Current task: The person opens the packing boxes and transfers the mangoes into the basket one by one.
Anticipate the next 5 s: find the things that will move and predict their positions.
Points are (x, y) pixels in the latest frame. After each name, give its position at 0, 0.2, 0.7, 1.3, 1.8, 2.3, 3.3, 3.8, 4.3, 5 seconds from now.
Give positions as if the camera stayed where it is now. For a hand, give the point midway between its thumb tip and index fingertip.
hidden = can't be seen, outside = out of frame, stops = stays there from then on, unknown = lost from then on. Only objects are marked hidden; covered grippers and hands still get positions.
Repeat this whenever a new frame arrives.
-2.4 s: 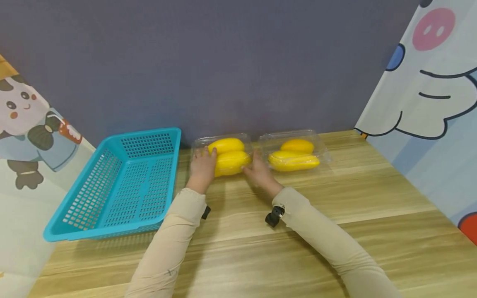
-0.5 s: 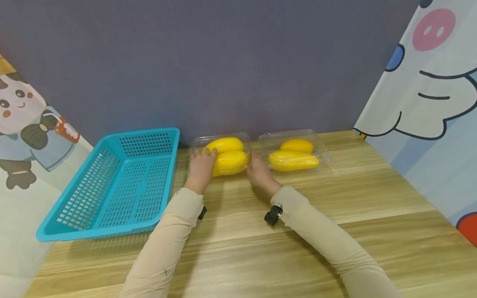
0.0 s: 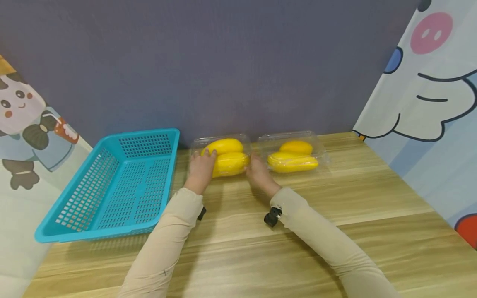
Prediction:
left hand: (212, 158) (212, 158) (213, 156) (212, 157) (233, 159) (244, 158) stops

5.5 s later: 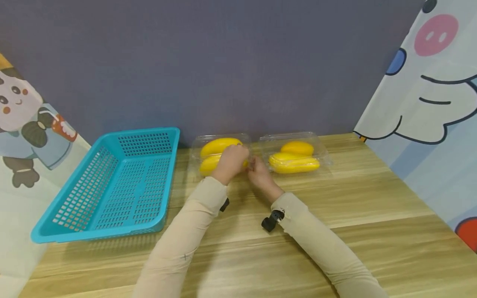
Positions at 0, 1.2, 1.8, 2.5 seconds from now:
left hand: (245, 161) (241, 137) (238, 123) (235, 112)

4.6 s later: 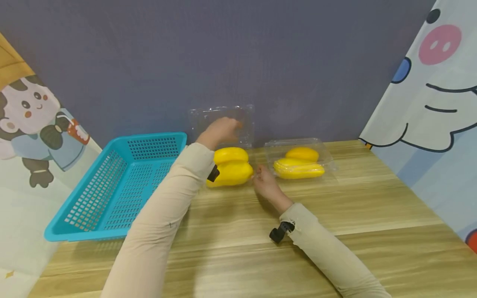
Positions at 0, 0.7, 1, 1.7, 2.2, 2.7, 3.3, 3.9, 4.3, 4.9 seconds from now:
yellow mango: (230, 175) (230, 175) (230, 175) (230, 174) (230, 174) (230, 172) (228, 168) (223, 162) (216, 155) (201, 148)
left hand: (240, 135) (241, 163) (242, 166) (244, 171) (244, 172) (242, 168) (239, 163) (235, 154) (226, 146) (207, 136)

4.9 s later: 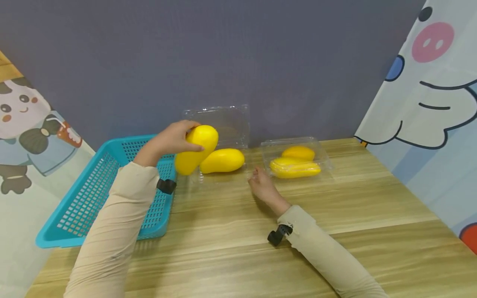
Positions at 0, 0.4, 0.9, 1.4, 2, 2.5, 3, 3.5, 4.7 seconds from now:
yellow mango: (197, 149) (187, 143) (181, 141) (168, 140) (153, 144) (147, 152) (150, 160) (154, 169) (159, 179)
left hand: (203, 137) (191, 129) (180, 125) (162, 125) (143, 128) (138, 137) (143, 145) (149, 156) (155, 166)

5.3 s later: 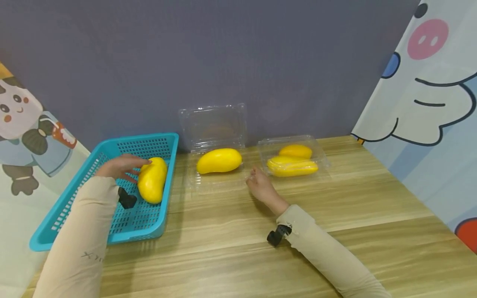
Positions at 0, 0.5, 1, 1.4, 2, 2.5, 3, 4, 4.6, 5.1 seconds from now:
left hand: (148, 162) (144, 159) (148, 142) (164, 136) (193, 135) (214, 135) (223, 139) (226, 151) (226, 158) (227, 158)

